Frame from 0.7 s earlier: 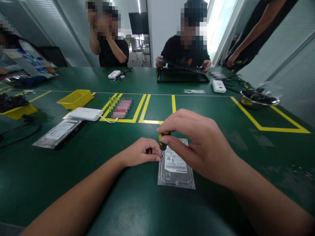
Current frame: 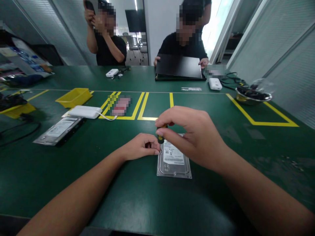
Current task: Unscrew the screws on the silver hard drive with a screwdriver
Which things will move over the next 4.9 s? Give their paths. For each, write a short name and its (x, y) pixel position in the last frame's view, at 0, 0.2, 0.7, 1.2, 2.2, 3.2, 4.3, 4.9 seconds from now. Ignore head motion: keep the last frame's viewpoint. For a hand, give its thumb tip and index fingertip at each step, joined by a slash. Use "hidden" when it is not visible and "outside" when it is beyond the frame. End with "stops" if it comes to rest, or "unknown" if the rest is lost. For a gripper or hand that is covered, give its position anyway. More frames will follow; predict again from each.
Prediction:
right hand: (160, 130)/(158, 130) (161, 131)/(158, 129) (166, 130)/(158, 130) (163, 130)/(160, 132) (166, 130)/(154, 130) (152, 133)/(152, 126) (167, 129)/(154, 125) (154, 132)/(154, 122)

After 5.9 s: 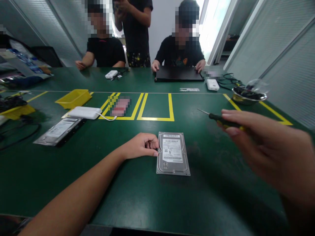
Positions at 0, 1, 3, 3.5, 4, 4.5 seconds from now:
black and yellow screwdriver: (224, 121) (200, 129) (210, 130) stops
left hand: (159, 155)/(157, 149) (159, 155)/(157, 149) (159, 156)/(158, 149) (159, 143)/(154, 144) (156, 139)/(152, 141) (156, 139)/(151, 141)
right hand: (232, 134)/(222, 115) (202, 142)/(200, 134) (278, 150)/(287, 152) (283, 149)/(289, 155) (287, 153)/(291, 156) (287, 155)/(293, 156)

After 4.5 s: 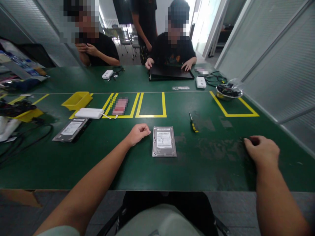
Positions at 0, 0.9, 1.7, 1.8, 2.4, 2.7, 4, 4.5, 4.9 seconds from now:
silver hard drive: (164, 141) (164, 141) (164, 141) (164, 141) (161, 137) (159, 136) stops
left hand: (151, 132)/(148, 134) (152, 130)/(149, 132) (155, 122)/(154, 122) (157, 124)/(154, 122) (153, 123)/(150, 120) (151, 121)/(147, 120) (169, 133)/(171, 131) (169, 131)/(169, 132) (165, 131)/(167, 130)
right hand: (245, 139)/(250, 140) (246, 143)/(251, 141) (206, 128)/(207, 131) (189, 129)/(189, 133) (170, 129)/(166, 131) (166, 127)/(163, 130) (171, 126)/(171, 130) (169, 127)/(170, 134) (169, 130)/(167, 133)

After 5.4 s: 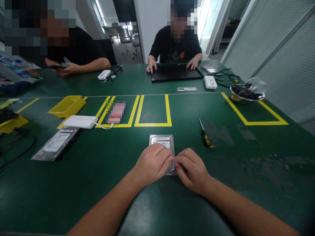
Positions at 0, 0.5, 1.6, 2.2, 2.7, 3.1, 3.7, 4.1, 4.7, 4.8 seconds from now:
black and yellow screwdriver: (205, 136) (205, 136) (205, 136) (205, 136) (205, 136) (205, 136) (204, 133) (201, 131) (190, 133) (190, 133)
left hand: (170, 158)/(171, 159) (168, 157)/(167, 157) (167, 156)/(167, 158) (169, 155)/(170, 156) (168, 157)/(170, 157) (169, 156)/(169, 158) (171, 155)/(169, 158) (168, 155)/(168, 157) (170, 149)/(171, 152) (170, 149)/(171, 152)
right hand: (178, 166)/(174, 163) (176, 170)/(171, 170) (176, 172)/(170, 170) (176, 172)/(173, 174) (176, 171)/(171, 171) (183, 156)/(185, 158) (203, 139)/(206, 136) (200, 135)/(202, 131) (191, 138)/(192, 131) (191, 138)/(192, 131)

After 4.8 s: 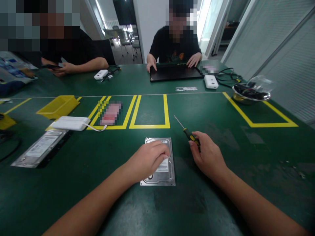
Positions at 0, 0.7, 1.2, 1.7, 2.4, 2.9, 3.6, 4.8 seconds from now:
left hand: (167, 155)/(168, 158) (174, 155)/(173, 161) (171, 157)/(171, 162) (168, 156)/(171, 161) (169, 157)/(173, 161) (170, 158)/(173, 160) (170, 160)/(172, 157) (178, 189)/(173, 161)

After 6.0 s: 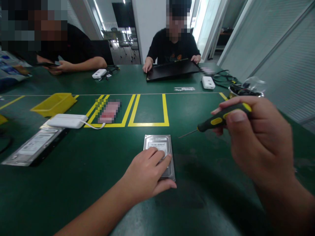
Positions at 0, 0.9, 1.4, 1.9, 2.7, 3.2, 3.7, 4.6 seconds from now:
black and yellow screwdriver: hidden (182, 135) (181, 135) (181, 135) (181, 137) (177, 144) (177, 142) (176, 146)
left hand: (177, 187)/(172, 158) (178, 186)/(172, 158) (177, 186)/(171, 159) (177, 185)/(172, 159) (169, 170)/(165, 151) (159, 160)/(147, 128) (160, 161)/(148, 129) (161, 161)/(151, 131)

